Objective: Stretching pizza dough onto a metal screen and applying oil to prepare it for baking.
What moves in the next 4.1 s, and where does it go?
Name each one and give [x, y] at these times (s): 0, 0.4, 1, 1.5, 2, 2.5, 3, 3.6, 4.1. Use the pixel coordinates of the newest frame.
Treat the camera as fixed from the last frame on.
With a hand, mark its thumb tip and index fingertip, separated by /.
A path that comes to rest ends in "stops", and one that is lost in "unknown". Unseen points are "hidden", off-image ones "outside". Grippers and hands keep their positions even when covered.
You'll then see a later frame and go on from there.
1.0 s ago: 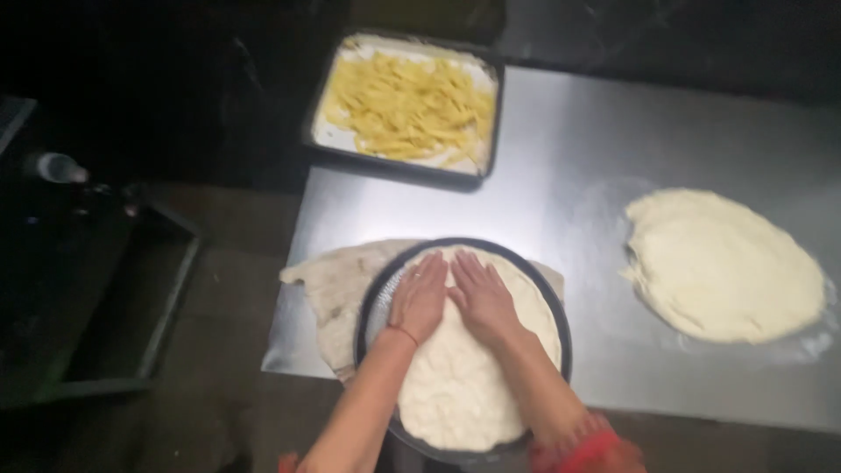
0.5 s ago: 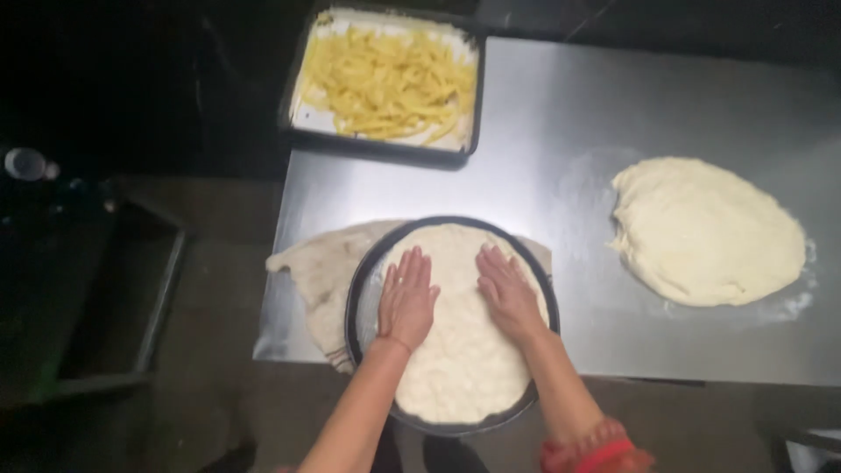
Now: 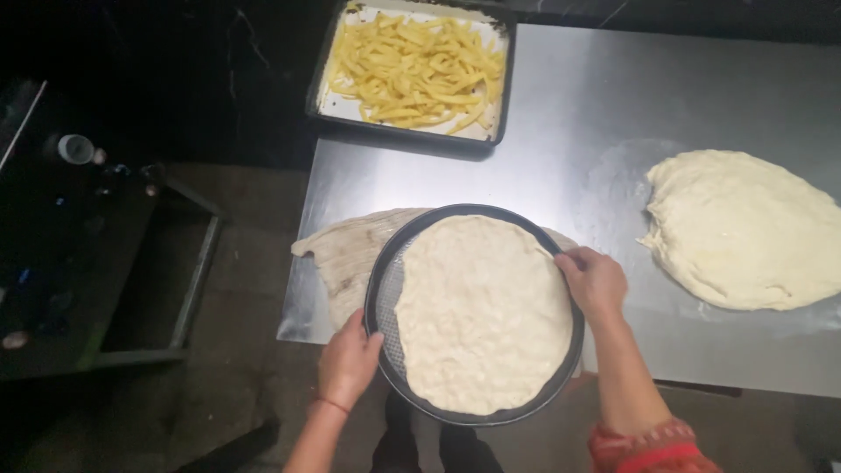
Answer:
round black perforated pizza pan: [474, 314] [468, 337] [468, 337] [468, 337] [467, 314] [452, 325] stops
flat round pizza dough base: [482, 315] [473, 330] [472, 341] [472, 349] [470, 317] [466, 320] [466, 341] [458, 334] [465, 332]
left hand: [372, 318]/[363, 307] [475, 309]/[474, 275] [469, 285]/[465, 254] [470, 278]/[462, 246] [397, 263]/[389, 243] [429, 275]/[428, 249] [459, 304]/[459, 272] [446, 280]/[438, 252] [356, 328]/[355, 317]
right hand: [560, 261]/[570, 260] [517, 339]/[533, 300] [478, 289]/[478, 261] [503, 278]/[502, 256] [560, 262]/[561, 254] [523, 341]/[540, 303] [463, 308]/[467, 275] [474, 267]/[472, 244] [562, 290]/[570, 284]

